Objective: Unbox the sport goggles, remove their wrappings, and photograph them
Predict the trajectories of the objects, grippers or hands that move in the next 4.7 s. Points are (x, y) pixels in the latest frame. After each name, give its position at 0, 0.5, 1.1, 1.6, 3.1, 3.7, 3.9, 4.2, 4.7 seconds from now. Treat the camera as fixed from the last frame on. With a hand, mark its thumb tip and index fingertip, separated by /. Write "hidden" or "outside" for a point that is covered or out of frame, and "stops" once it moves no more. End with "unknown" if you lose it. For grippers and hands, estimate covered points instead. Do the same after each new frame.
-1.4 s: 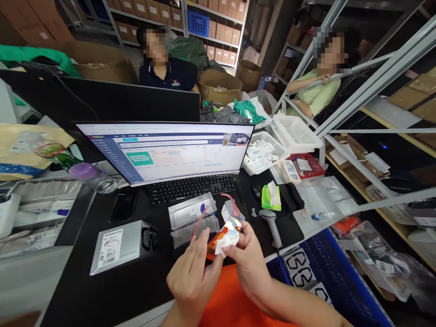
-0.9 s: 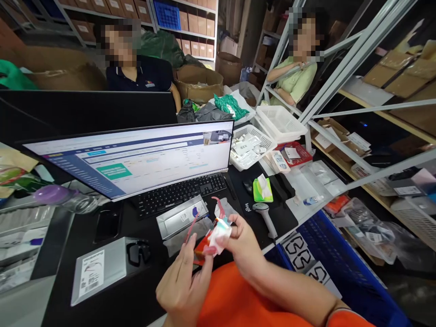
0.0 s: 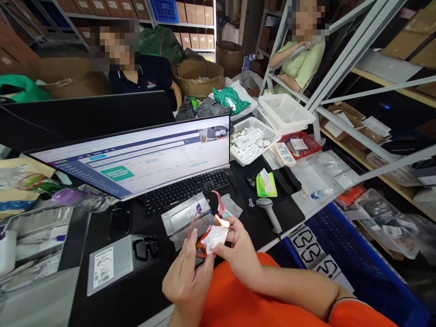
red mirrored sport goggles: (211, 234) (213, 235) (216, 236) (217, 234) (218, 235) (223, 236) (219, 232) (225, 237) (222, 244)
small white wipe: (215, 238) (217, 238) (225, 225) (224, 225) (226, 224) (231, 225) (256, 216) (266, 226) (257, 234)
left hand: (208, 241)/(199, 231) (210, 242)/(203, 232) (212, 242)/(208, 232) (212, 242)/(208, 232) (214, 241)/(209, 232) (212, 245)/(210, 232) (207, 243)/(205, 228) (210, 246)/(209, 230) (207, 253)/(207, 233)
right hand: (211, 240)/(221, 216) (214, 240)/(221, 212) (222, 225)/(226, 205) (223, 225)/(227, 205) (225, 226)/(229, 204) (236, 219)/(233, 201) (258, 212)/(257, 201) (268, 222)/(268, 219) (258, 227)/(257, 226)

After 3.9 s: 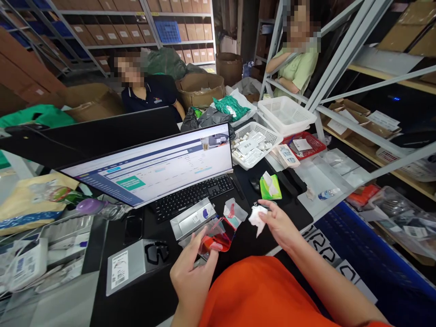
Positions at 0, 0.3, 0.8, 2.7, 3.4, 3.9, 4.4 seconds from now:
red mirrored sport goggles: (221, 233) (226, 238) (224, 244) (229, 242) (208, 256) (203, 256) (214, 229)
small white wipe: (258, 218) (269, 227) (260, 235) hidden (311, 194) stops
left hand: (210, 244)/(207, 229) (213, 246)/(211, 231) (210, 253)/(210, 234) (212, 257)/(210, 235) (195, 282)/(190, 257) (193, 273)/(184, 259) (214, 238)/(199, 232)
right hand: (257, 213)/(258, 203) (268, 222)/(271, 220) (260, 228)/(260, 228) (299, 189)/(304, 182) (249, 209)/(247, 210) (248, 216)/(246, 215) (262, 190)/(260, 185)

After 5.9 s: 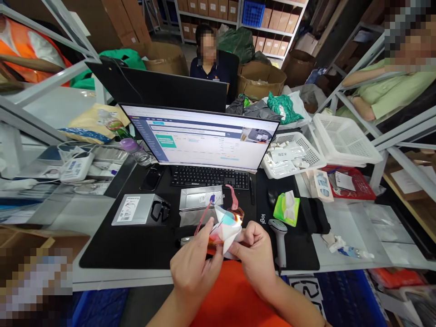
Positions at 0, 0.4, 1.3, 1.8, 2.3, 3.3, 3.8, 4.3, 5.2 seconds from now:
red mirrored sport goggles: (223, 225) (224, 232) (215, 232) (220, 227) (219, 232) (216, 251) (205, 267) (211, 255) (206, 265)
light grey cleaning cloth: (227, 229) (230, 233) (231, 243) (223, 227) (224, 236) (266, 232) (230, 235) (230, 254) (227, 271)
left hand: (217, 238)/(216, 222) (217, 241)/(219, 228) (203, 237)/(203, 223) (212, 239)/(211, 225) (209, 245)/(213, 229) (192, 248)/(218, 236) (185, 256)/(208, 254) unknown
right hand: (227, 246)/(251, 245) (228, 249)/(251, 240) (233, 252)/(241, 249) (221, 241)/(237, 243) (228, 239)/(250, 233) (264, 246)/(286, 257) (231, 258)/(250, 269) (215, 268)/(243, 266) (206, 272)/(233, 267)

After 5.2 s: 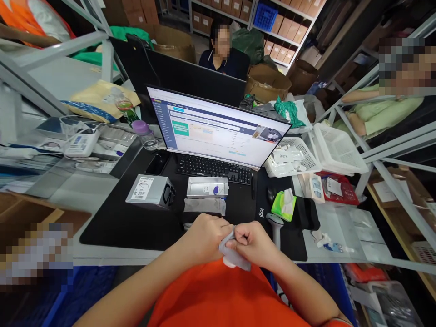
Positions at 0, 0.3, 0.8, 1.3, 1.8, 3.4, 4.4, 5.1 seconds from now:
red mirrored sport goggles: (225, 239) (224, 242) (223, 246) (227, 242) (230, 236) (227, 222) (227, 223) (212, 221)
light grey cleaning cloth: (233, 252) (243, 263) (234, 259) (234, 255) (246, 257) hidden (248, 234) (241, 222)
left hand: (233, 238)/(229, 241) (223, 242)/(233, 237) (235, 245)/(238, 243) (235, 239)/(239, 239) (222, 237)/(236, 232) (211, 219)/(220, 210) (208, 218)/(218, 210) (194, 224)/(201, 212)
right hand: (225, 244)/(249, 242) (244, 265)/(265, 249) (236, 258)/(259, 248) (234, 247)/(258, 242) (256, 257)/(272, 242) unknown

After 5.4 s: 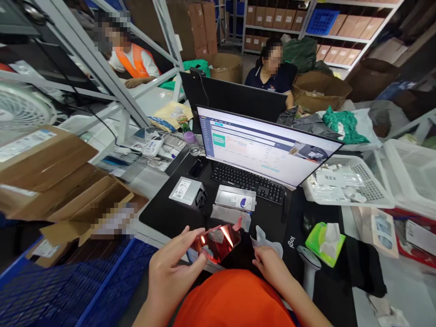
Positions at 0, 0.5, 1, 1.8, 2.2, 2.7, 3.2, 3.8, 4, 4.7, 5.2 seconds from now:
red mirrored sport goggles: (218, 242) (153, 227) (127, 194) (112, 170) (106, 169) (108, 171) (115, 174) (124, 176) (131, 176) (134, 178) (136, 178)
smartphone: (198, 168) (198, 168) (198, 168) (198, 168) (194, 168) (186, 168) (184, 201) (170, 185) (167, 184) (158, 188) (153, 189)
silver goggles box with label: (186, 192) (186, 192) (175, 193) (162, 192) stops
left hand: (197, 246)/(203, 234) (137, 239)/(134, 229) (106, 203)/(109, 194) (98, 172)/(104, 164) (91, 171)/(99, 163) (97, 172)/(104, 163) (102, 174)/(111, 166) (112, 175)/(120, 167) (118, 175)/(125, 167) (123, 176)/(128, 168) (125, 176)/(131, 169)
right hand: (257, 260)/(258, 265) (232, 229)/(230, 229) (177, 208)/(176, 178) unknown

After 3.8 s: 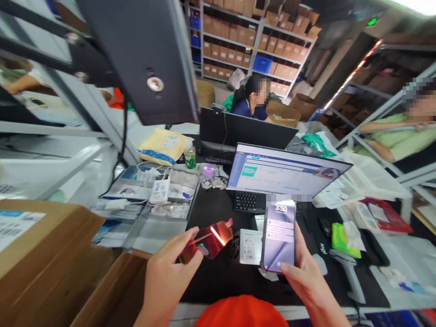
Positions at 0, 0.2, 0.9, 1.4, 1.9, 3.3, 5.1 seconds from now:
red mirrored sport goggles: (208, 242) (209, 238) (211, 240) (212, 238) (212, 239) (198, 232) hidden
smartphone: (279, 235) (279, 235) (278, 243) (274, 246) (270, 246) (231, 243) (219, 241)
left hand: (192, 246)/(197, 231) (195, 243)/(197, 228) (199, 242)/(198, 229) (199, 241)/(201, 229) (199, 241)/(201, 229) (202, 232)/(206, 221) unknown
right hand: (283, 263)/(289, 218) (281, 263)/(291, 217) (288, 259)/(285, 221) (280, 259)/(271, 234) (273, 259)/(269, 231) (248, 271)/(232, 229) (228, 275)/(220, 228)

